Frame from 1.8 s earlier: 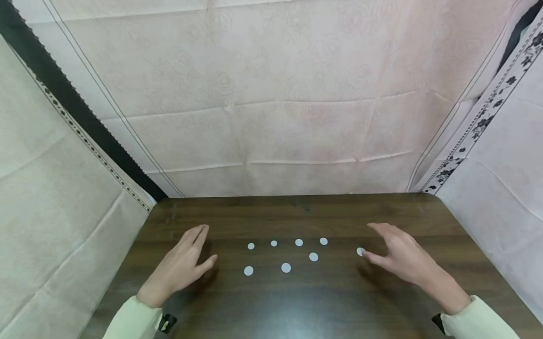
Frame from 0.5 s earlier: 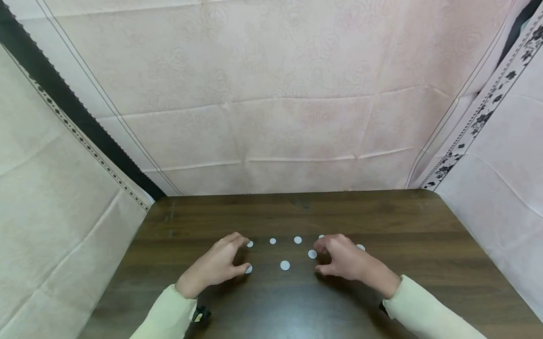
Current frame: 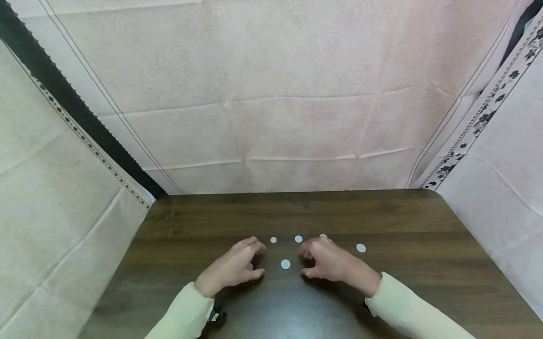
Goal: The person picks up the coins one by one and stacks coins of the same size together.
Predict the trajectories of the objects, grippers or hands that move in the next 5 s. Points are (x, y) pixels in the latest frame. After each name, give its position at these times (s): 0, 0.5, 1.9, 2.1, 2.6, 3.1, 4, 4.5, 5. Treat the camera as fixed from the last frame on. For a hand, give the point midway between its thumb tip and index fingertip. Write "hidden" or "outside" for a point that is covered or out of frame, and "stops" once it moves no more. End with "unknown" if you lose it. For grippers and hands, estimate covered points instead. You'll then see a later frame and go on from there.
silver coin: (285, 265) (285, 265) (285, 263) (285, 263) (285, 264) (290, 269) (301, 281) (304, 283) (305, 284)
left hand: (263, 262) (274, 263) (281, 267) (281, 267) (281, 268) (285, 273) (293, 286) stops
right hand: (301, 264) (291, 266) (286, 268) (286, 268) (285, 267) (290, 272) (302, 285) stops

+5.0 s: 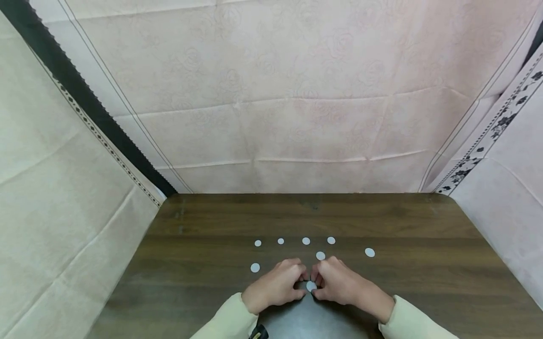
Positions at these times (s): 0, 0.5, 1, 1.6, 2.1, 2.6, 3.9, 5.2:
left hand: (303, 287) (294, 276) (279, 270) (265, 270) (259, 269) (254, 270) stops

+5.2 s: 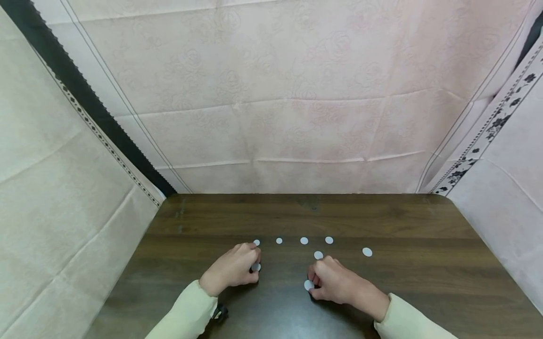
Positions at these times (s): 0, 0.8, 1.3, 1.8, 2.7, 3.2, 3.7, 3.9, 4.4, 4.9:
silver coin: (256, 267) (269, 271) (278, 275) (286, 279) (299, 283) (303, 284) (306, 285) stops
left hand: (253, 269) (265, 272) (274, 277) (282, 281) (293, 286) (296, 287) stops

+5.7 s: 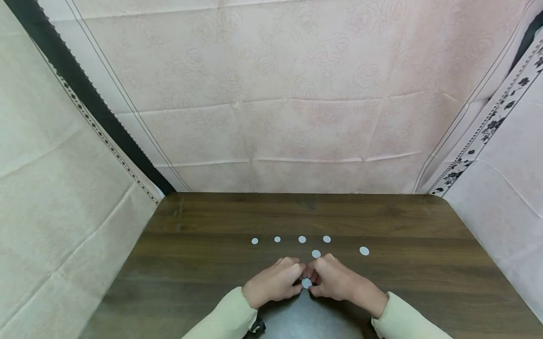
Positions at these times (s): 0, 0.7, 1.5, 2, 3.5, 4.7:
right hand: (306, 286) (308, 287) (308, 286) (309, 285) (318, 259) (315, 257)

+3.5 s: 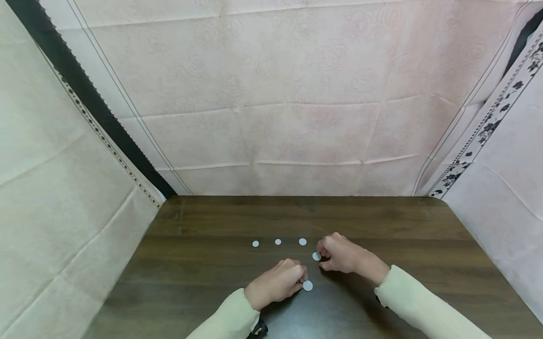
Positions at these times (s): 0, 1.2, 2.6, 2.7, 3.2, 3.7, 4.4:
silver coin: (316, 256) (315, 257) (317, 260) (318, 262) (323, 277) (325, 284) (325, 285)
right hand: (318, 260) (316, 258) (320, 263) (322, 265) (326, 279) (328, 287) (325, 286)

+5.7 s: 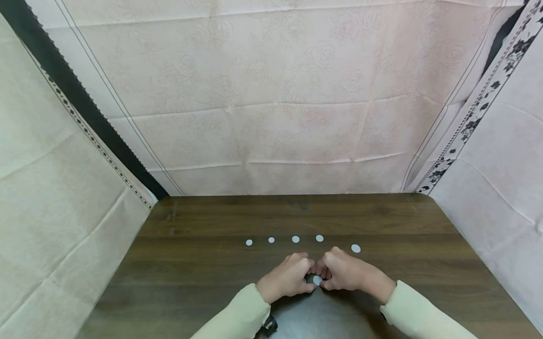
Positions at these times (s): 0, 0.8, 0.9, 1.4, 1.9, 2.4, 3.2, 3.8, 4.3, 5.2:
right hand: (318, 281) (319, 281) (319, 280) (336, 269) (351, 256) (355, 253) (354, 252) (355, 253) (355, 251) (357, 248)

